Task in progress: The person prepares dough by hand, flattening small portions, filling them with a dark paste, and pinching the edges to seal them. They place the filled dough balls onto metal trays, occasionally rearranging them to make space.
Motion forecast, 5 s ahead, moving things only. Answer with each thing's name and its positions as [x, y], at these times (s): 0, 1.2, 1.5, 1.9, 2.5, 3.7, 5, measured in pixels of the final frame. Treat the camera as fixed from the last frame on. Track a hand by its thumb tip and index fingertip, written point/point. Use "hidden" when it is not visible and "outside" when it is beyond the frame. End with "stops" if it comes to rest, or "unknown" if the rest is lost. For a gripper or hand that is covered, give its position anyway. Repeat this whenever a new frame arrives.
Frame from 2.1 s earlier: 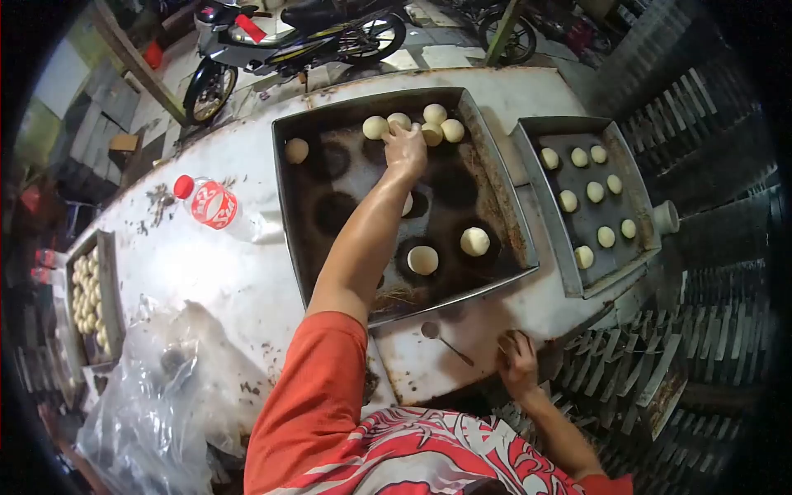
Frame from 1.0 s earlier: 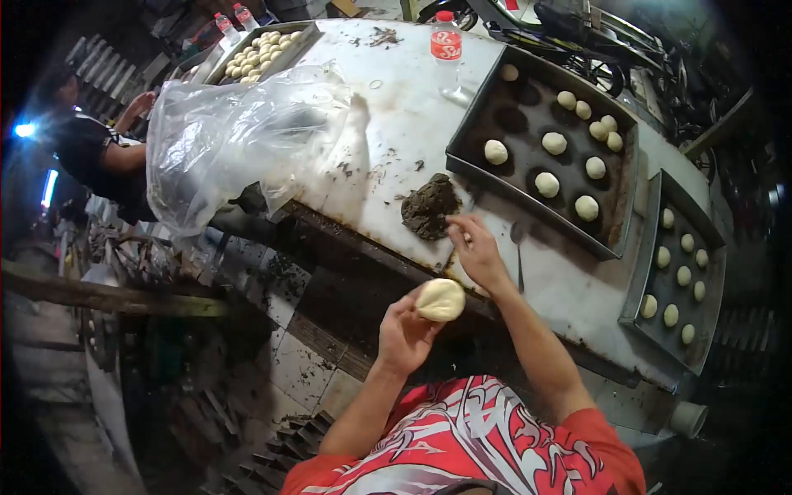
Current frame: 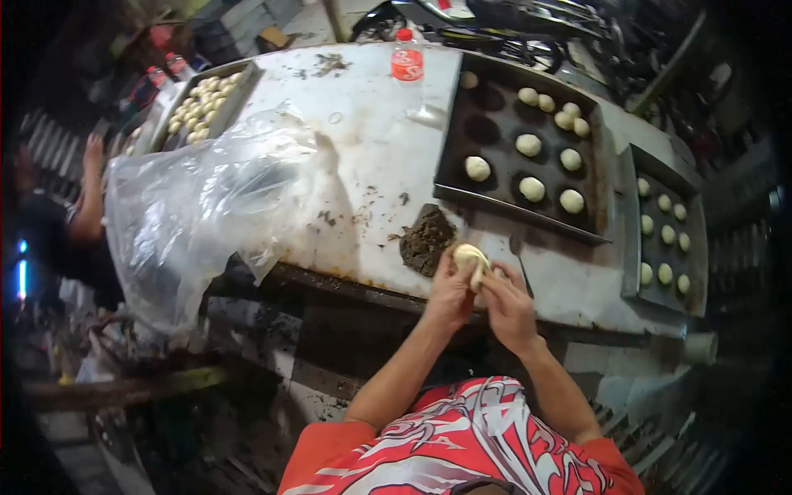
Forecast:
pale dough ball: [470, 264] [556, 303] [572, 311] [510, 106] [481, 133] stops
pale dough ball: [469, 80] hidden hidden [455, 96] [452, 344] [530, 279] [574, 312]
left hand: [472, 254]/[467, 238] [487, 76]/[484, 63] [481, 79]/[476, 72] [438, 78]/[451, 73] [454, 353]/[450, 321] [542, 275]/[540, 257] [538, 89]/[536, 88]
right hand: [495, 284]/[492, 274] [580, 258]/[585, 255] [570, 298]/[573, 284] [505, 92]/[508, 83] [447, 230]/[440, 222] [543, 278]/[548, 270] [574, 291]/[574, 279]

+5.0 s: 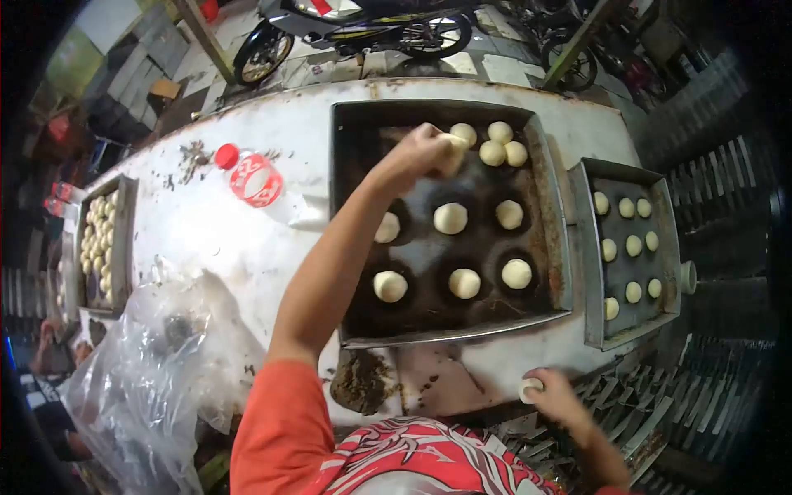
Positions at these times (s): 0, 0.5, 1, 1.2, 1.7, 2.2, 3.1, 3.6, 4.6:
pale dough ball: [531, 390] [380, 158] stops
pale dough ball: [450, 152] [361, 416] [435, 463] [419, 460] [379, 421] [480, 413] [521, 358] [544, 320] [443, 156]
pale dough ball: [463, 135] [463, 135] [463, 135] [463, 135] [463, 135] [463, 135] [463, 135] [480, 144] [386, 430]
clump of three dough balls: [502, 146] [502, 146] [502, 146] [502, 146] [502, 146] [502, 146] [502, 146] [502, 146] [608, 361]
left hand: [451, 148]/[446, 141] [340, 433]/[345, 400] [427, 482]/[425, 459] [410, 473]/[407, 456] [370, 444]/[367, 417] [484, 426]/[470, 393] [466, 150]/[468, 132] [470, 147]/[474, 126] [389, 449]/[384, 422]
right hand: [526, 385]/[526, 366] [360, 166]/[375, 145] [389, 404]/[380, 393] [362, 390]/[350, 383] [399, 414]/[393, 404] [493, 429]/[497, 420] [544, 337]/[549, 334] [540, 326]/[536, 301] [593, 371]/[614, 343]

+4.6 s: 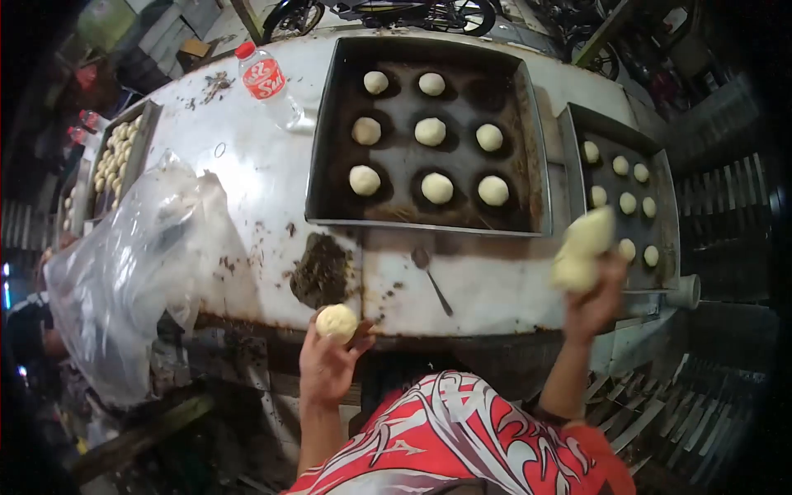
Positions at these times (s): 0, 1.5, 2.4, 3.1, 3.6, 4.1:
pale dough ball: [335, 324] [362, 306] [435, 245] [575, 341] [553, 325] [470, 248]
clump of three dough balls: [583, 251] [440, 341] hidden [516, 276] [379, 365] hidden
left hand: [327, 330]/[331, 306] [341, 319]/[359, 301] [431, 248]/[437, 229] [517, 317]/[535, 271] [384, 307]/[395, 284] unknown
right hand: [567, 267]/[591, 239] [357, 336]/[347, 329] [454, 269]/[450, 252] [587, 339]/[588, 325] [575, 329]/[558, 314] [472, 253]/[467, 237]

